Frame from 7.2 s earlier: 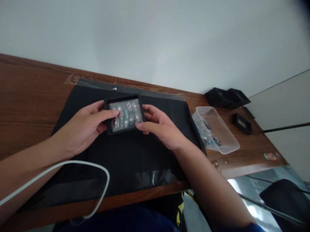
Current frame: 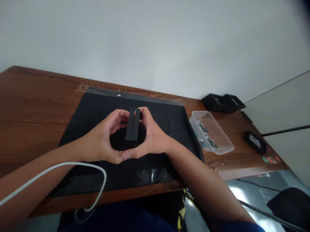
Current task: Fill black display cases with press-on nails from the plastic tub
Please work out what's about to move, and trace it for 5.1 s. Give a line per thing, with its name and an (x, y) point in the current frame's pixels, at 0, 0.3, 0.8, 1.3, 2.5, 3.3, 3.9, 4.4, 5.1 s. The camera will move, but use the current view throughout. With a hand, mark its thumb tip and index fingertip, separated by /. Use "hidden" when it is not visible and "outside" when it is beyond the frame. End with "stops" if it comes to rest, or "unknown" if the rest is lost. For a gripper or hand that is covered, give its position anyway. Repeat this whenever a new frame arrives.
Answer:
black hinged display case: (132, 127) (132, 122) (131, 128) (135, 126) (143, 120) stops
left hand: (130, 155)/(133, 120) (129, 146)/(128, 112) (125, 126)/(112, 123) (120, 120)/(116, 125) (129, 139)/(127, 131) (127, 137)/(121, 133) (126, 136)/(124, 131) (130, 135)/(128, 127) (134, 128)/(132, 130)
right hand: (124, 162)/(133, 118) (119, 154)/(136, 112) (134, 140)/(143, 111) (146, 112)/(151, 113) (199, 102)/(200, 96) (194, 130)/(195, 129) (202, 118)/(203, 118) (170, 122)/(174, 122) (129, 148)/(138, 139)

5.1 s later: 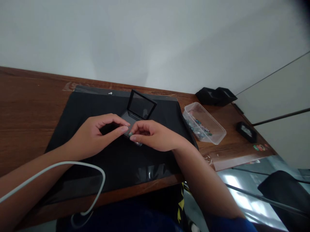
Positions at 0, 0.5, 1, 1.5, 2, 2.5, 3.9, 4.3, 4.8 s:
mauve press-on nail: hidden hidden hidden (123, 122) (123, 122) (123, 122) (129, 124) stops
pink jeweled press-on nail: hidden hidden hidden hidden (136, 132) (136, 132) (135, 135) (134, 131) (134, 124)
left hand: (127, 126)/(127, 128) (125, 118)/(123, 123) (131, 125)/(127, 118) (130, 126)/(130, 109) (128, 124)/(127, 117) (129, 123)/(127, 117) (126, 125)/(125, 123) (127, 123)/(126, 123) (127, 125)/(127, 121)
right hand: (123, 146)/(132, 137) (132, 130)/(135, 129) (136, 127)/(136, 127) (136, 125)/(137, 126) (134, 125)/(135, 126) (143, 127)/(144, 131) (140, 142)/(136, 136) (136, 132)/(133, 132) (136, 122)/(138, 129)

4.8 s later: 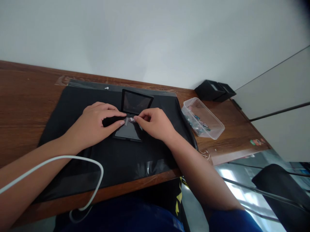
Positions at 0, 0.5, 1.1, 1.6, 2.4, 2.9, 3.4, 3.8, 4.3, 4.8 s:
gray decorated press-on nail: hidden hidden hidden hidden (152, 122) (153, 122) (152, 124) (152, 123) (138, 123) (137, 119)
left hand: (125, 120)/(125, 117) (126, 120)/(127, 116) (127, 122)/(127, 117) (127, 122)/(126, 116) (125, 123)/(123, 114) (125, 122)/(121, 112) (125, 123)/(122, 113) (124, 122)/(121, 113) (122, 117)/(122, 114) (117, 108)/(122, 114)
right hand: (134, 118)/(136, 125) (140, 123)/(139, 124) (131, 125)/(132, 118) (135, 123)/(135, 119) (154, 124)/(151, 122) (154, 125)/(151, 123) (154, 126)/(151, 124) (154, 126)/(150, 123) (138, 126)/(136, 126) (136, 121)/(135, 119)

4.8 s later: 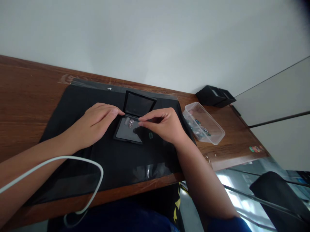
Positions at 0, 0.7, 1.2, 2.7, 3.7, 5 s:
dark green press-on nail: (151, 135) (151, 135) (151, 135) (151, 135) (151, 135) (141, 120)
left hand: (119, 109)/(123, 115) (124, 119)/(116, 99) (124, 121)/(114, 98) (124, 123)/(119, 106) (125, 123)/(116, 110) (125, 123)/(120, 110)
right hand: (137, 123)/(137, 121) (132, 127)/(130, 118) (139, 124)/(134, 117) (139, 125)/(137, 122) (150, 132)/(155, 127) (142, 122)/(140, 118)

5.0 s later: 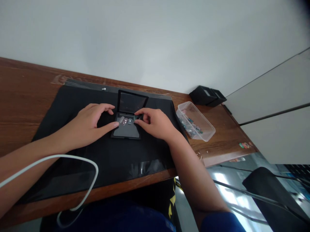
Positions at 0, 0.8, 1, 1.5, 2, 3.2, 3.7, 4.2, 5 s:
pale gray-green press-on nail: (153, 123) (153, 123) (153, 123) (150, 120) (139, 122) stops
left hand: (119, 123)/(115, 110) (118, 123)/(112, 104) (117, 122)/(112, 106) (118, 123)/(113, 107) (117, 123)/(112, 108) (118, 124)/(114, 108) (119, 125)/(116, 110) stops
right hand: (137, 122)/(135, 117) (151, 116)/(152, 114) (156, 120)/(156, 118) (151, 121)/(152, 121) (143, 124)/(138, 124) (137, 127)/(136, 122) (137, 125)/(138, 118) (184, 116)/(186, 118) (183, 124)/(181, 122)

